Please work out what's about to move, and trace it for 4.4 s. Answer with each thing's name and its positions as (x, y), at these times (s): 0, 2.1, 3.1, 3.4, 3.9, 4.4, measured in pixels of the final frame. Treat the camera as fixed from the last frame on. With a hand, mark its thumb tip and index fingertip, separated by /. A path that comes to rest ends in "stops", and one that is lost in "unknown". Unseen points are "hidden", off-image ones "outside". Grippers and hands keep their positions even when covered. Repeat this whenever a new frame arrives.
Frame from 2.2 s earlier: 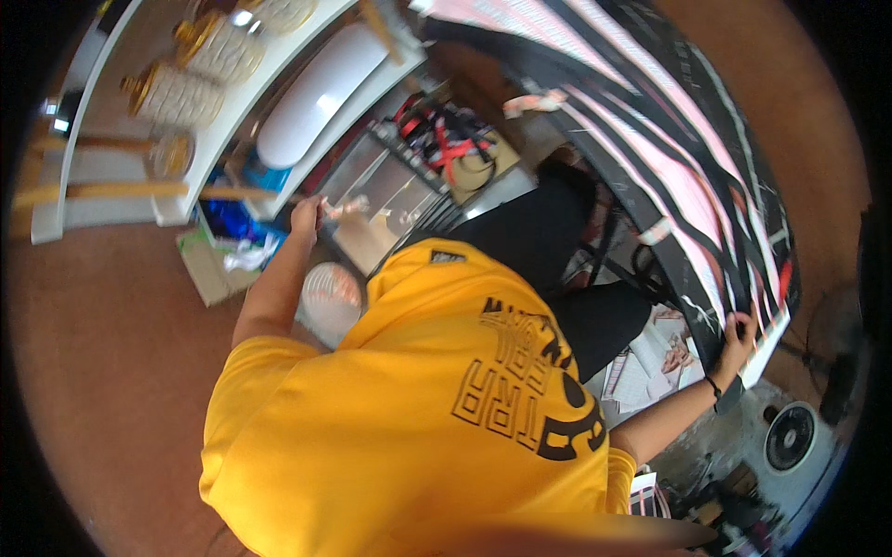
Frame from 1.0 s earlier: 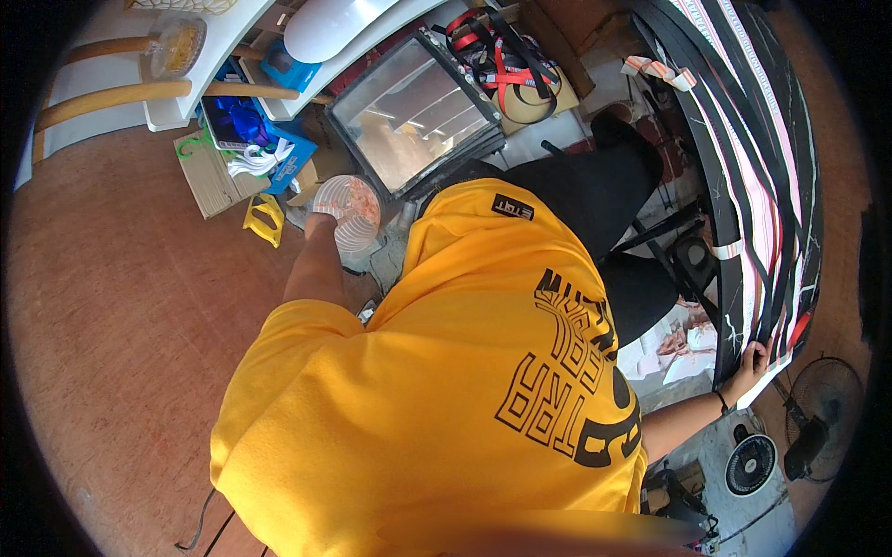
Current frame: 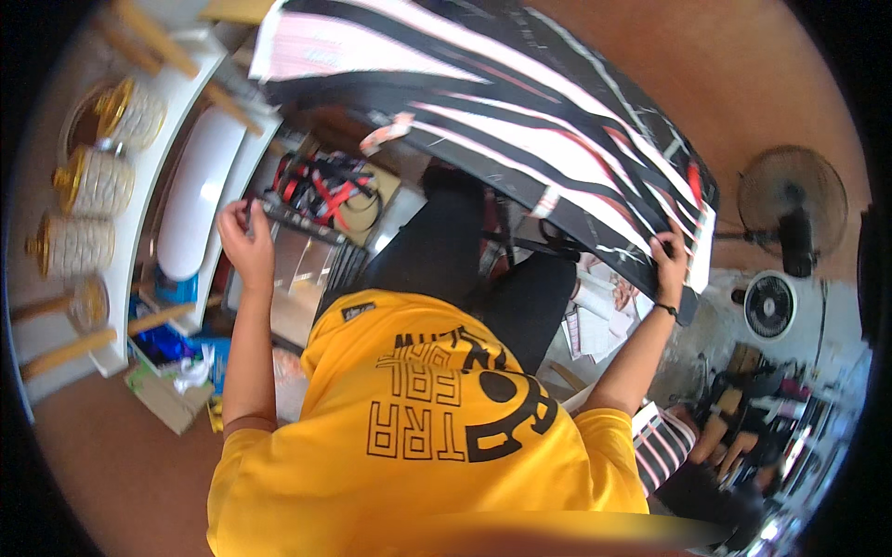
bunch of black and red lanyard straps: (551, 114) (530, 124) (538, 132) (538, 129) (543, 127) (549, 130)
left hand: (259, 209)/(248, 210) outside/(405, 1) (679, 214)/(679, 207) (687, 212)/(685, 208) (679, 206)/(673, 205) (691, 194)/(689, 187)
right hand: (653, 242)/(657, 240) (687, 221)/(695, 214) (684, 223)/(678, 231) (678, 209)/(673, 215) (676, 215)/(677, 218) (685, 221)/(686, 222)

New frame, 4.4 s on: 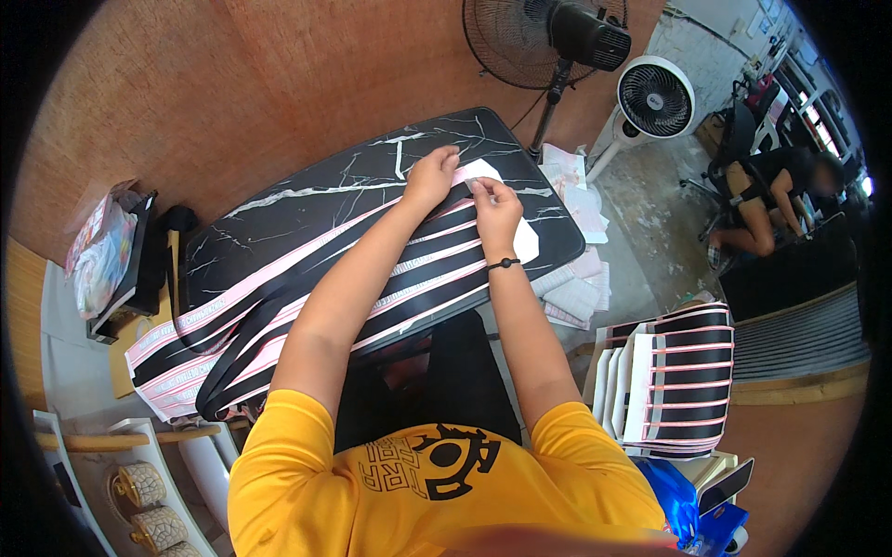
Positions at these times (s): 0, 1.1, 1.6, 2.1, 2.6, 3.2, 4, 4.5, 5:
thin pink-stained tape strip: (474, 187) (463, 185) (474, 179) (478, 189) (488, 203) (511, 210) (511, 209) (520, 223) (526, 229)
left hand: (456, 158)/(452, 153) (448, 163)/(452, 153) (460, 184)/(460, 169) (459, 192)/(456, 194) (473, 185)/(468, 197) (480, 186)/(468, 201) (482, 224)/(478, 222) (474, 213)/(469, 214) (496, 244)/(484, 224)
right hand: (473, 186)/(478, 184) (461, 192)/(468, 182) (475, 185)/(478, 170) (471, 190)/(474, 187) (496, 178)/(494, 177) (547, 184)/(544, 184) (549, 184)/(547, 189) (564, 198)/(572, 203) (573, 203)/(580, 208)

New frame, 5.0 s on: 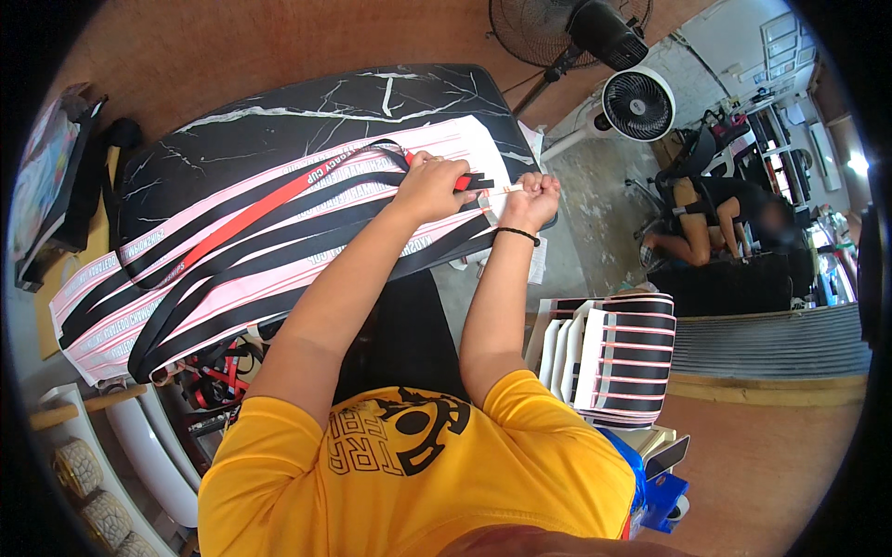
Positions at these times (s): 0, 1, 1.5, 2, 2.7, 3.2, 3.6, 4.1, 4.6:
bunch of black and red lanyard straps: (272, 223) (274, 218) (275, 221) (275, 220) (272, 224) (277, 220) (256, 240) (287, 197) (262, 199)
thin pink-stained tape strip: (499, 192) (543, 223) (522, 184) (533, 201) (558, 233) (567, 257) stops
left hand: (472, 200)/(463, 178) (472, 198)/(468, 176) (485, 200)/(475, 185) (475, 196)/(470, 191) (466, 165)/(457, 170) (473, 170)/(469, 169) (463, 104)/(454, 94) (382, 14)/(391, 12) outside
right hand: (550, 177)/(556, 183) (602, 209)/(599, 210) (591, 144)/(591, 145) (592, 188)/(596, 189) (612, 242)/(608, 235) (483, 199)/(500, 200) (461, 203)/(481, 193) (419, 29)/(438, 39) (296, 34)/(326, 6)

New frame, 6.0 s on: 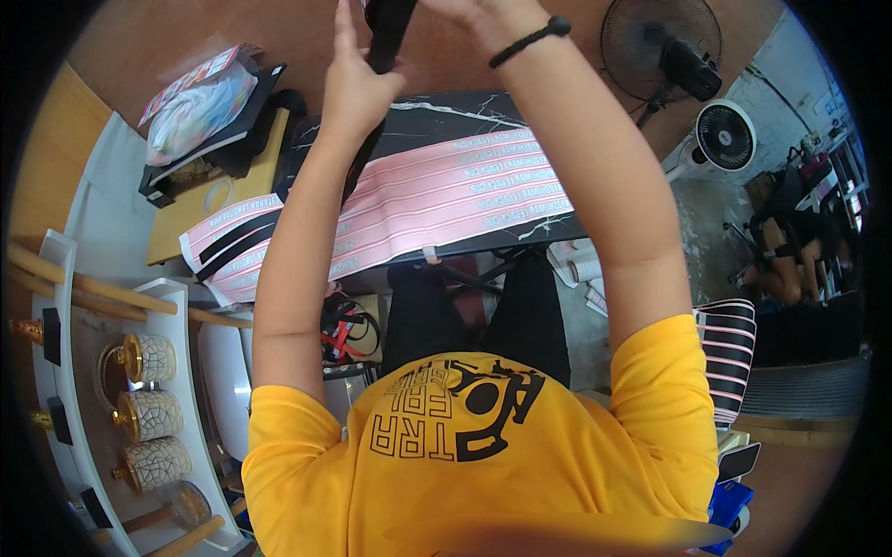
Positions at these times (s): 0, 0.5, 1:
bunch of black and red lanyard straps: (379, 63) (315, 53) (500, 22)
left hand: (410, 70)/(339, 3) (242, 146)/(232, 134) (238, 72)/(255, 47)

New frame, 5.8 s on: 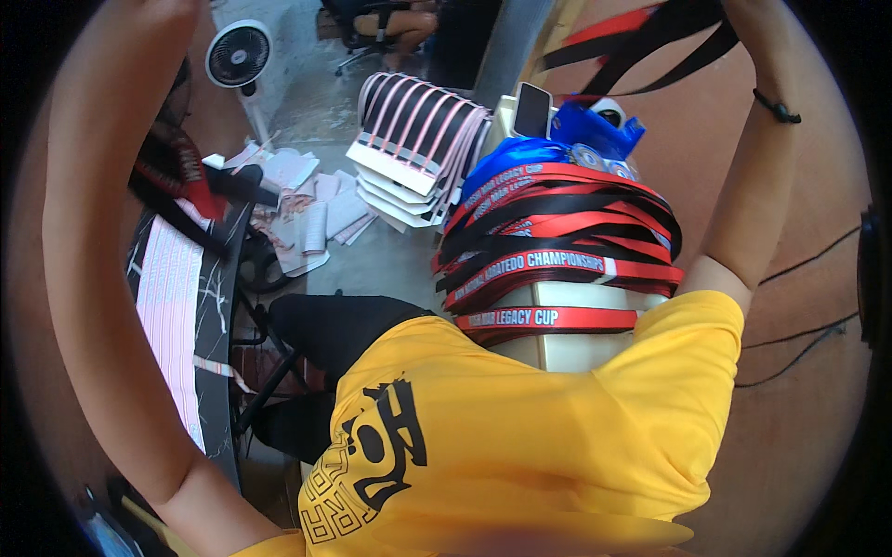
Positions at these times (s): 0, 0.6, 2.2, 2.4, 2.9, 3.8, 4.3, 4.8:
bunch of black and red lanyard straps: (648, 35) (611, 171) (476, 191) stops
long pink printed transfer paper sheet: (167, 313) (167, 313) (177, 345) (184, 342) (156, 301) (160, 363) (161, 347) (142, 357)
left hand: outside (549, 198)/(537, 153) (236, 381)/(205, 390) (249, 358)/(217, 359) (271, 251)/(238, 240) (234, 517)/(236, 526) (162, 388)/(168, 402) (160, 430)/(157, 430)
right hand: outside (737, 177)/(728, 174) (229, 170)/(248, 164) (232, 139)/(237, 137) (96, 208)/(102, 198) (160, 422)/(165, 414) (228, 249)/(207, 255) (213, 298)/(207, 299)

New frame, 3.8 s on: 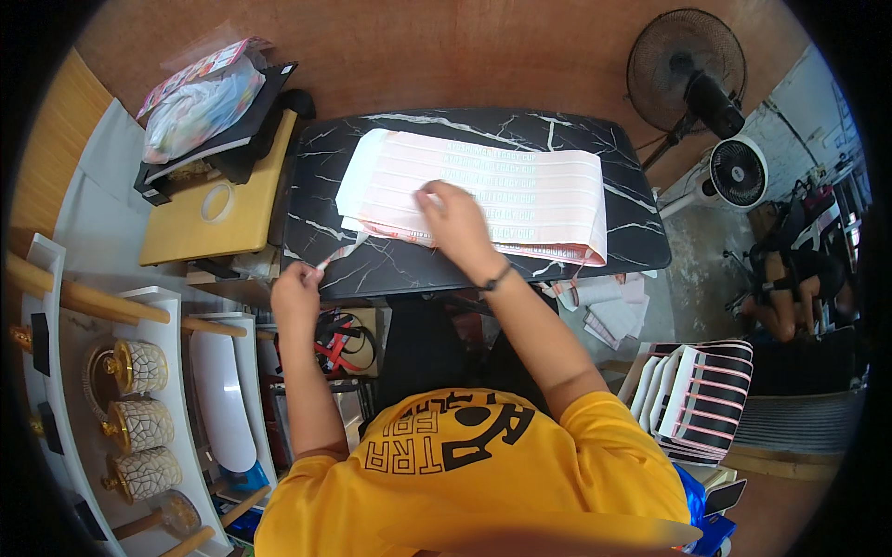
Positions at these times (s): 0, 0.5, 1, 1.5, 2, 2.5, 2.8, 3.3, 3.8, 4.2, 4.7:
long pink printed transfer paper sheet: (488, 195) (503, 192) (508, 190) (497, 186) (531, 188) (537, 203) (544, 214) (625, 315) (655, 302) (674, 275) (674, 275)
left hand: (319, 271)/(308, 270) (450, 186)/(433, 190) (401, 183)/(400, 177) (386, 204)/(344, 187) (467, 166)/(460, 145) (575, 249)/(549, 215) (552, 289)/(550, 234) (540, 287)/(549, 236) (535, 285)/(544, 237) (532, 283)/(543, 234) unknown
right hand: (422, 196)/(429, 197) (613, 269)/(606, 248) (565, 257)/(564, 250) (566, 231)/(575, 225) (558, 224)/(598, 206) (579, 225)/(576, 215) (571, 240)/(582, 223) (582, 354)/(582, 346) (614, 324)/(603, 318) (560, 340)/(555, 341) (684, 354)/(703, 339)

